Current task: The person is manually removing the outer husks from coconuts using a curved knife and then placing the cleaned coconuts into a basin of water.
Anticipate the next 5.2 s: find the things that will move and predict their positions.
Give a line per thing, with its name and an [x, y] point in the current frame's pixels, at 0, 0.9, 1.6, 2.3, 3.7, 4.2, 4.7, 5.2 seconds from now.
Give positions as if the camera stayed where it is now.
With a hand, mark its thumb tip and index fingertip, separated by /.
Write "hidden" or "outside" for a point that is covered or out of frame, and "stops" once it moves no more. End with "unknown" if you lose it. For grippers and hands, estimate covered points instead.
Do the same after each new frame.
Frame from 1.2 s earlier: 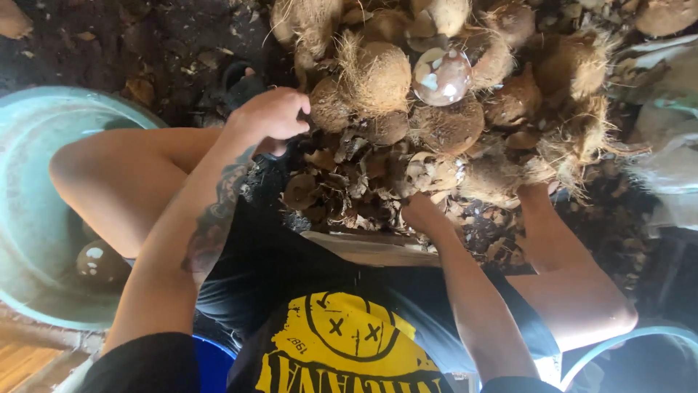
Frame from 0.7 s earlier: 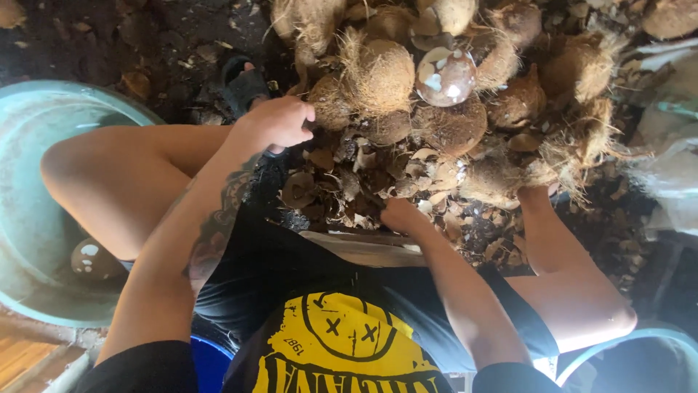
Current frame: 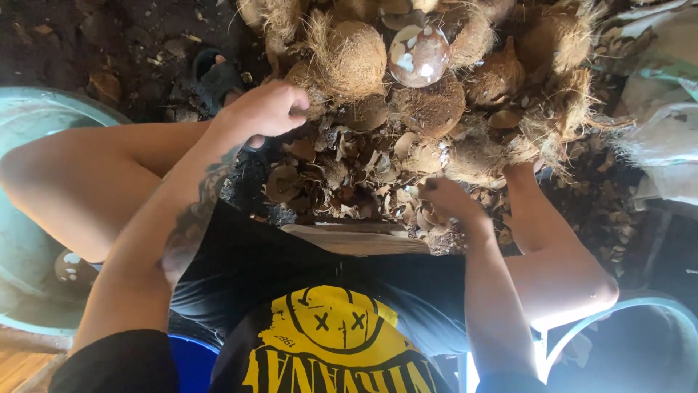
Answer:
shelled brown coconut with white patches: [419, 56] [420, 60] [381, 80] outside [145, 256] stops
curved knife: hidden [468, 90] [434, 55] [386, 123] stops
left hand: [302, 126]/[304, 120] [411, 83]/[433, 53] [386, 62]/[378, 43] outside [136, 258]/[131, 249] [143, 383]/[151, 380] [236, 293]/[236, 292] [228, 313]/[232, 306]
right hand: [422, 194]/[419, 197] [449, 108]/[461, 92] [420, 102]/[438, 75] [355, 20]/outside [166, 253]/[139, 235] [180, 225]/[158, 204] [185, 233]/[168, 213] [175, 241]/[161, 220]

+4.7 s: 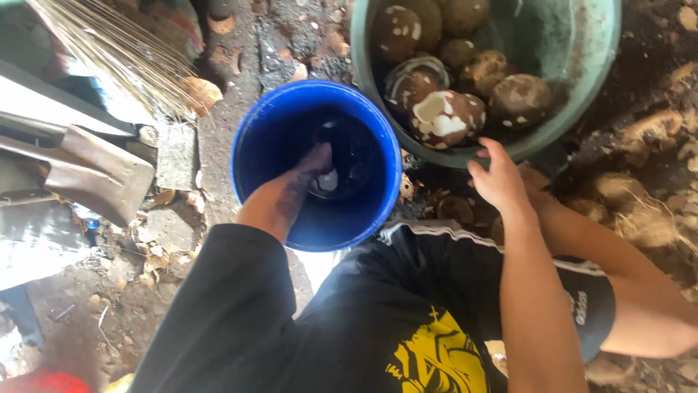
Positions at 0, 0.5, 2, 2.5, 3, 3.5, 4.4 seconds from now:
curved knife: outside outside outside outside [612, 343] outside outside
broken coconut piece with white flesh: [326, 180] hidden [336, 137] [478, 43] outside outside outside
left hand: [334, 164]/[332, 163] [327, 168]/[324, 165] [335, 135]/[334, 132] [447, 3]/[449, 2] outside outside outside
right hand: [470, 163]/[482, 140] [469, 158]/[480, 137] [540, 138]/[554, 127] outside [558, 351]/[569, 357] outside outside

